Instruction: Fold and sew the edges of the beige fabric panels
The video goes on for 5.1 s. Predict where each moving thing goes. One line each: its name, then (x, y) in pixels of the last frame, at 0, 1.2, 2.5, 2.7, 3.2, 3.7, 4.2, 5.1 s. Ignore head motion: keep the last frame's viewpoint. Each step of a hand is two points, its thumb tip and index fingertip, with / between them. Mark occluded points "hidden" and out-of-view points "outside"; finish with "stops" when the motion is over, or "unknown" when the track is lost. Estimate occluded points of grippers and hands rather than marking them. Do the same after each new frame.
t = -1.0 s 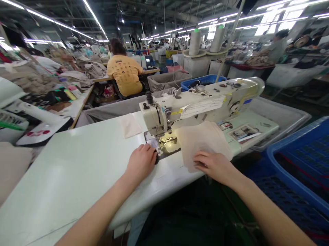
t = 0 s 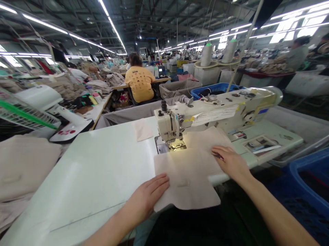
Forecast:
beige fabric panel: (186, 179) (161, 166) (163, 176) (163, 176) (163, 176) (160, 174) stops
small dark thread snips: (219, 156) (187, 170) (185, 169) (185, 168) (185, 168) stops
left hand: (157, 195)/(173, 185) (139, 170)/(145, 171) (138, 180)/(144, 176) (138, 179)/(144, 176) (138, 179)/(144, 176) (138, 176)/(144, 176) stops
right hand: (218, 155)/(211, 151) (177, 170)/(179, 172) (178, 170)/(179, 169) (177, 170)/(179, 169) (177, 170)/(179, 169) (177, 166)/(177, 167) stops

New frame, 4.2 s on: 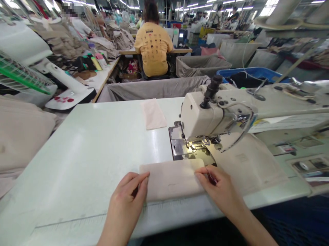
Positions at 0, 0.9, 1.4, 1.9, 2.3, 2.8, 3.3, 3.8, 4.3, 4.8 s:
beige fabric panel: (172, 179) (172, 179) (171, 179) (171, 179) (171, 179) (173, 178) (173, 163) (178, 149) stops
small dark thread snips: (211, 178) (210, 179) (212, 180) (212, 180) (210, 178) (206, 180) (200, 180) (192, 174) stops
left hand: (147, 179)/(150, 178) (147, 179)/(150, 177) (147, 180)/(149, 177) (147, 180)/(149, 176) (148, 181)/(149, 177) (149, 178)/(150, 174) (160, 153)/(156, 152) (179, 135)/(181, 130) (179, 135)/(180, 129) (179, 136)/(179, 128)
right hand: (200, 174)/(197, 178) (200, 173)/(196, 178) (200, 174)/(197, 180) (200, 174)/(197, 180) (200, 173)/(197, 178) (203, 175)/(198, 175) (197, 178)/(196, 174) (193, 174)/(189, 169) (193, 171)/(189, 168) (193, 170)/(189, 167)

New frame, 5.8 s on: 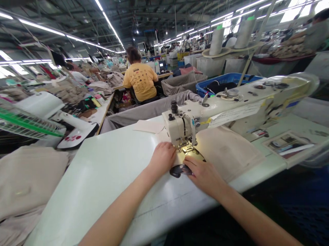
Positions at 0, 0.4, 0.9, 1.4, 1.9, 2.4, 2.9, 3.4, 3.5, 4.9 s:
beige fabric panel: (170, 149) (168, 144) (166, 140) (165, 140) (165, 139) (163, 176) (162, 175) (157, 158) (157, 157) (158, 179)
small dark thread snips: (187, 170) (186, 169) (187, 167) (187, 167) (186, 167) (194, 174) (194, 180) (187, 163) (189, 166) (194, 169)
left hand: (176, 153)/(176, 154) (181, 167)/(184, 165) (177, 158)/(181, 153) (176, 159)/(181, 153) (176, 158)/(181, 152) (187, 185)/(189, 171) (185, 182)/(188, 171) (178, 161)/(180, 154) (177, 159)/(179, 152) (178, 188)/(182, 176)
right hand: (189, 170)/(183, 166) (189, 169)/(181, 161) (191, 167)/(181, 159) (191, 168)/(182, 159) (190, 168)/(181, 160) (197, 175)/(186, 167) (199, 179)/(187, 171) (190, 163)/(181, 160) (191, 166)/(182, 162) (196, 168)/(188, 163)

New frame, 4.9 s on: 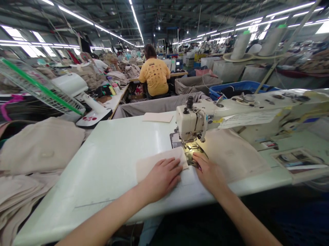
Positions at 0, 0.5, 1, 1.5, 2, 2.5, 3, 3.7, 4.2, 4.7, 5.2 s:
beige fabric panel: (161, 165) (168, 163) (168, 163) (164, 163) (165, 161) (165, 159) (165, 159) (166, 156) (163, 142) stops
small dark thread snips: (196, 163) (205, 162) (196, 174) (195, 180) (195, 172) (194, 171) (194, 171) (195, 171) (190, 156) (191, 160) (191, 161)
left hand: (179, 176)/(184, 168) (158, 155)/(155, 155) (156, 158)/(151, 158) (186, 168)/(189, 159) (187, 162)/(189, 153) (188, 161)/(189, 152) (188, 161)/(188, 151) (189, 172)/(190, 169) (185, 153)/(184, 155) (183, 152)/(187, 148) (183, 152)/(185, 147)
right hand: (198, 163)/(191, 157) (203, 162)/(196, 156) (202, 176)/(188, 171) (204, 179)/(187, 171) (204, 172)/(189, 168) (204, 171)/(189, 168) (204, 172)/(189, 167) (203, 171)/(188, 163) (195, 156)/(185, 153) (198, 162)/(187, 155) (197, 161)/(186, 155)

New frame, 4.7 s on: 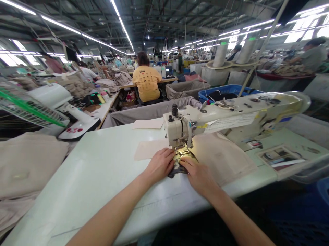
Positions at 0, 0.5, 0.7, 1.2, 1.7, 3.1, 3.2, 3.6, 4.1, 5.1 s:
beige fabric panel: (154, 150) (153, 151) (153, 149) (149, 162) (180, 193) (177, 175) (175, 170) (176, 168) stops
small dark thread snips: (183, 168) (183, 169) (182, 168) (182, 168) (185, 176) (184, 170) (184, 167) (194, 166) stops
left hand: (174, 160)/(178, 155) (174, 160)/(177, 154) (173, 160)/(176, 153) (170, 157)/(171, 153) (176, 167)/(178, 162) (178, 173)/(179, 170) (178, 169)/(178, 168) (176, 171)/(179, 163) (175, 170)/(179, 163) (174, 168)/(179, 162)
right hand: (190, 170)/(179, 163) (188, 169)/(178, 163) (187, 168)/(178, 163) (188, 168)/(178, 163) (187, 177)/(179, 171) (186, 171)/(178, 166) (185, 168)/(178, 164) (194, 167)/(188, 162) stops

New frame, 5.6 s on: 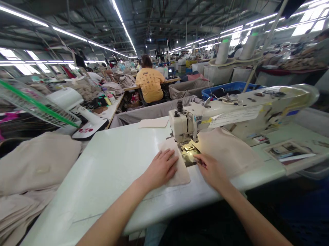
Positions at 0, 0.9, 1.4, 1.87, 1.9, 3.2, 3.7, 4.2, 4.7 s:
beige fabric panel: (174, 164) (166, 129) stops
beige fabric panel: (227, 152) (225, 150) (226, 151) (226, 150) (226, 149) (180, 173) (175, 171) (175, 168) (173, 173)
small dark thread snips: (201, 162) (225, 174) (231, 172) (226, 174) (225, 174) (218, 179) (231, 163) (209, 163) (203, 170)
left hand: (176, 170)/(179, 160) (169, 154)/(171, 148) (170, 153)/(171, 148) (170, 153)/(172, 148) (170, 153)/(172, 149) (163, 191)/(172, 188) (157, 182)/(163, 182) (156, 171)/(156, 182) (154, 172)/(154, 172)
right hand: (199, 162)/(193, 159) (219, 176)/(221, 175) (221, 171)/(222, 178) (223, 175)/(219, 177) (223, 175)/(220, 177) (210, 187)/(205, 171) (215, 170)/(207, 158) (199, 159)/(205, 161) (192, 169)/(190, 168)

